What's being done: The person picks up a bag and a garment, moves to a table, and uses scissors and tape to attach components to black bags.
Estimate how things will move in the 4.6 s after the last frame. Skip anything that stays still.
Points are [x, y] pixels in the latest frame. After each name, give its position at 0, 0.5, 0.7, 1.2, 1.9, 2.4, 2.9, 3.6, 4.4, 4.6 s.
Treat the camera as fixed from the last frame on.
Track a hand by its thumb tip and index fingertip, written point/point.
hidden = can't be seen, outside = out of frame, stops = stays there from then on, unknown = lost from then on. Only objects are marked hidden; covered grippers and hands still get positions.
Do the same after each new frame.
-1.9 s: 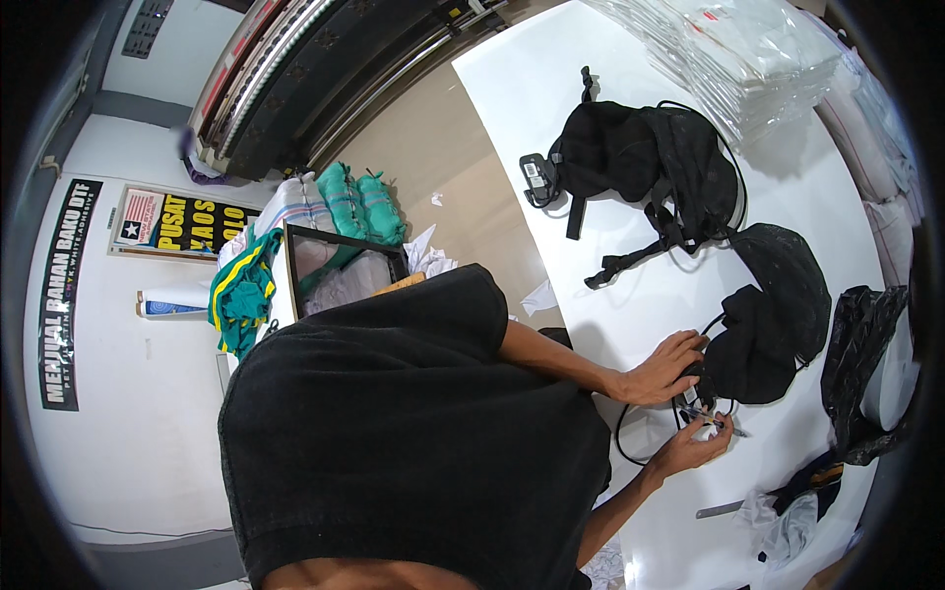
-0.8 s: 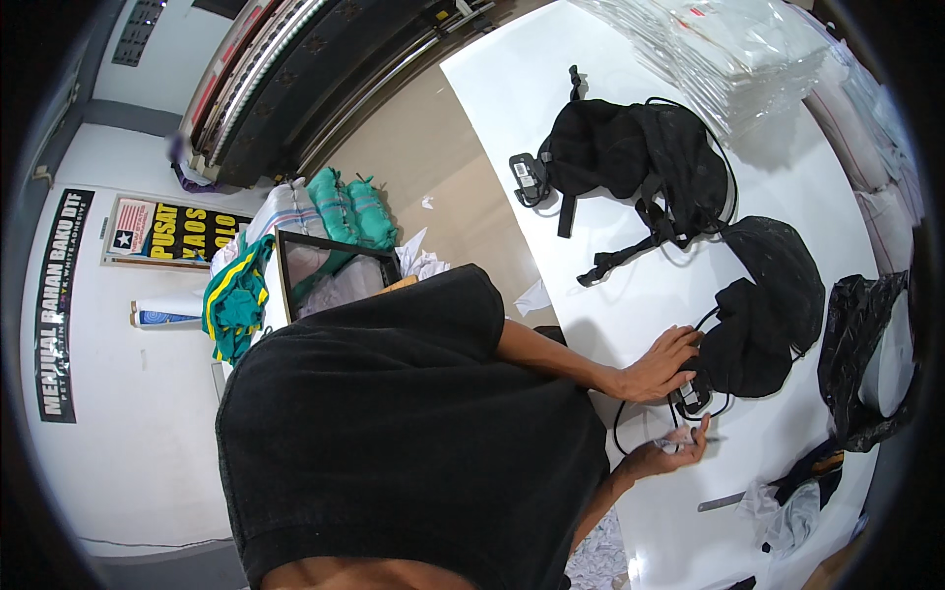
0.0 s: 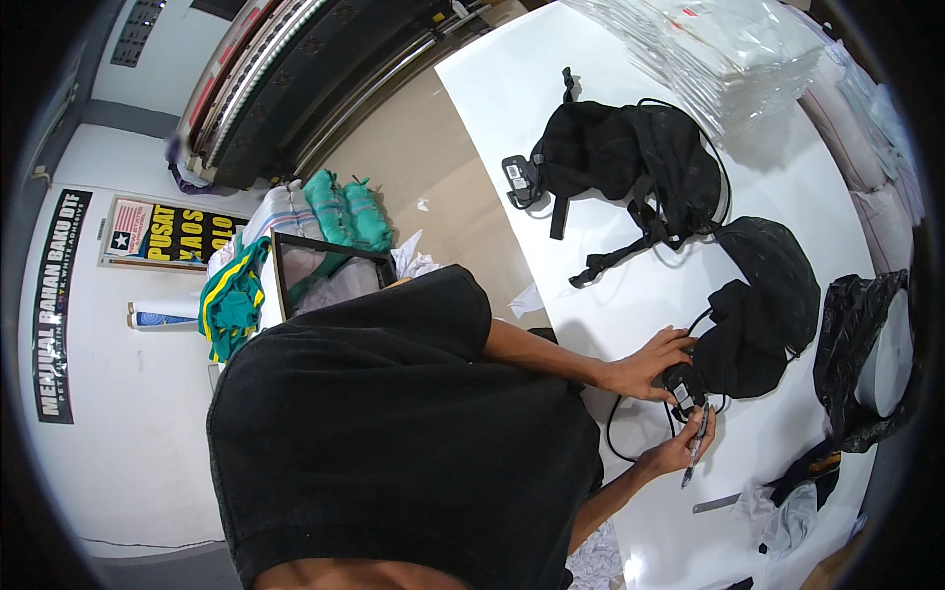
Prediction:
ballpoint pen: [695, 447] [712, 438] [710, 438] [709, 439] [708, 441] [708, 442] [708, 442] [708, 445] [708, 486] [659, 538]
right hand: [705, 416]/[707, 412] [699, 410]/[692, 411] [699, 409]/[691, 411] [698, 408]/[691, 408] [700, 411]/[691, 410] [697, 411]/[690, 412] [699, 411]/[690, 411] [701, 413]/[692, 413] [710, 447]/[710, 439] [692, 515]/[703, 503]

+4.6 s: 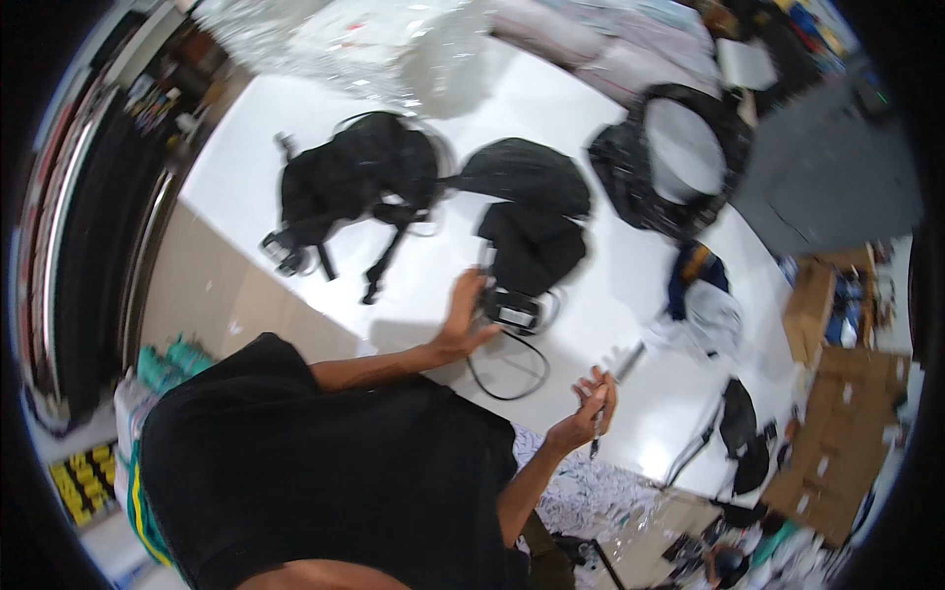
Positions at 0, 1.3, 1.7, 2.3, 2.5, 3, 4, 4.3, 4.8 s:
ballpoint pen: [598, 423] [726, 539] [762, 455] [770, 487] [749, 503] [740, 516] [786, 459] [766, 476] [760, 467]
left hand: [498, 332]/[485, 282] [725, 503]/[730, 494] [744, 472]/[742, 460] [749, 473]/[752, 467] [760, 486]/[768, 480] [763, 496]/[771, 490] [775, 479]/[778, 473] [765, 481]/[767, 476] [749, 470]/[752, 465]
right hand: [604, 387]/[606, 372] [738, 523]/[743, 524] [761, 454]/[769, 451] [772, 478]/[777, 476] [757, 491]/[760, 491] [745, 504]/[748, 503] [790, 455]/[789, 448] [768, 468]/[771, 462] [753, 469]/[761, 465]

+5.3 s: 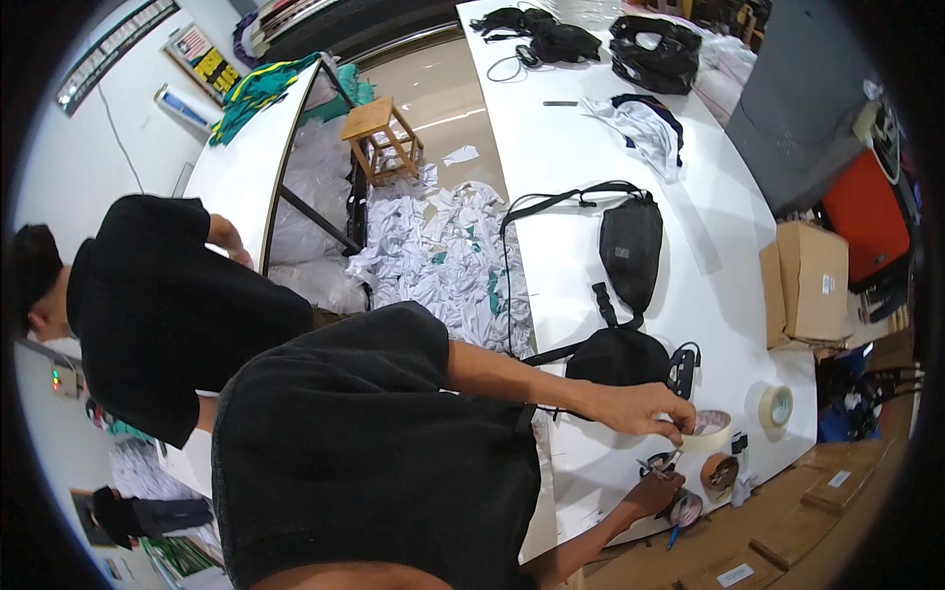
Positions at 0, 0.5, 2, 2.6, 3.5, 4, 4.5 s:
ballpoint pen: [653, 471] [651, 550] [647, 516] [642, 486] [621, 453] stops
cream masking tape roll: [706, 429] [710, 458] [651, 467] [633, 437] [643, 432] [650, 439] [649, 459]
black-handled scissors: [669, 460] [669, 460] [669, 460] [669, 460] [677, 456] [614, 517] [608, 517]
left hand: [674, 448]/[681, 439] [711, 431]/[711, 447] [644, 491]/[643, 482] [643, 440]/[645, 448] [647, 437]/[652, 444] [662, 446]/[671, 454] [658, 470]/[665, 475]
right hand: [668, 473]/[672, 478] [689, 520]/[707, 514] [664, 493]/[662, 506] [649, 471]/[653, 470] [662, 469]/[681, 471] [600, 523]/[623, 507] [587, 521]/[609, 508]

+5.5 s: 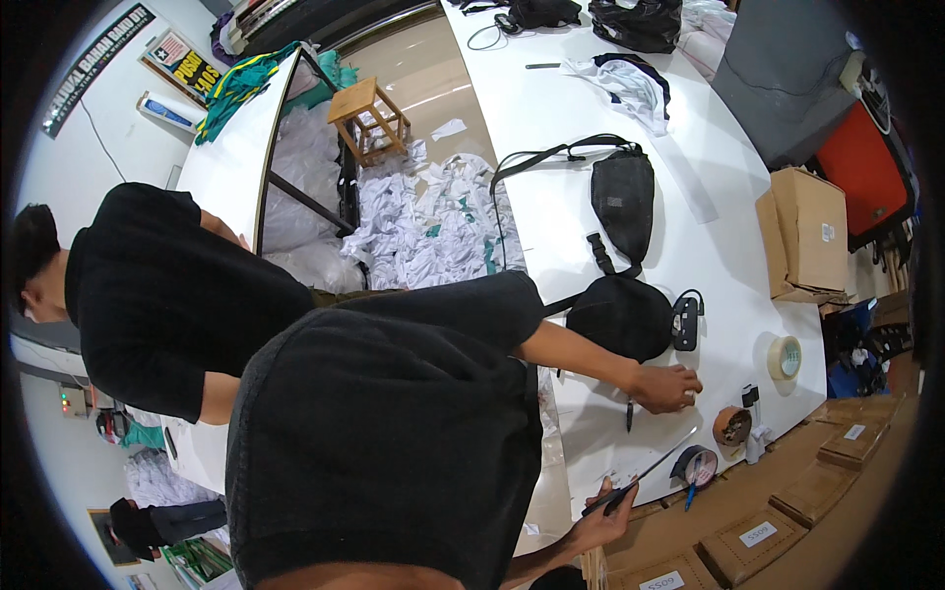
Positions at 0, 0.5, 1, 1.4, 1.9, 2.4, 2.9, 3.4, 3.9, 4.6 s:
black-handled scissors: [633, 481] [615, 457] [687, 415] stops
small piece of masking tape: [694, 406] [685, 387] [677, 339] [690, 335] [688, 325] stops
left hand: [682, 417]/[693, 404] [687, 394]/[682, 390] [672, 351]/[676, 352] [669, 361]/[680, 355] [662, 330]/[686, 293] [676, 345]/[693, 329] [678, 353]/[692, 333] [682, 352]/[691, 334] [683, 352]/[690, 335] [654, 341]/[670, 297]
right hand: [607, 493]/[633, 483] [600, 478]/[625, 464] [679, 422]/[691, 424] [690, 358]/[685, 358] [690, 350]/[690, 358] [686, 338]/[685, 345] [687, 336]/[689, 349] [688, 344]/[704, 371] [693, 358]/[717, 381] [634, 424]/[642, 424]

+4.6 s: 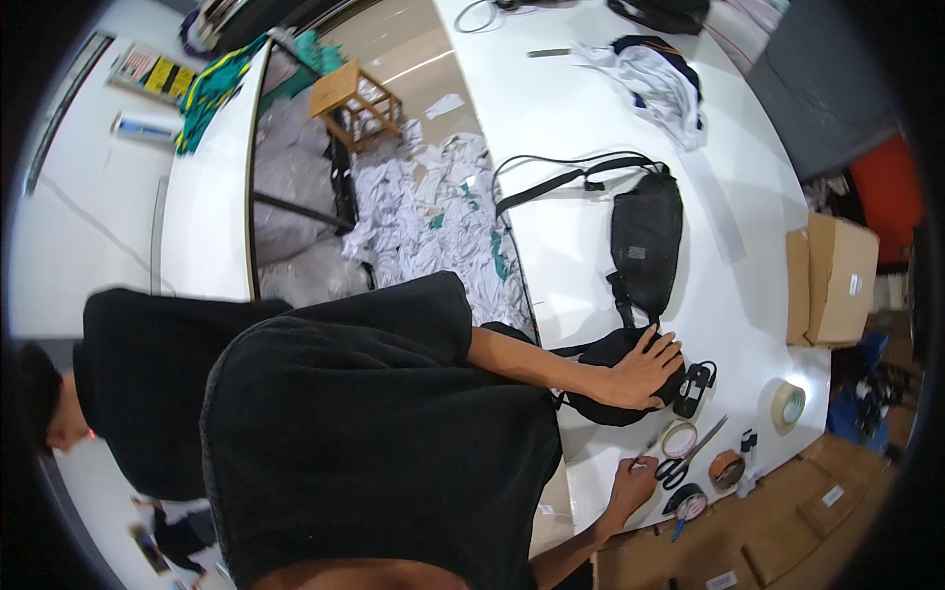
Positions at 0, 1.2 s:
ballpoint pen: [644, 453] [720, 439]
left hand: [661, 403]/[683, 360] [662, 405]/[662, 379]
right hand: [635, 465]/[643, 465] [722, 421]/[728, 410]

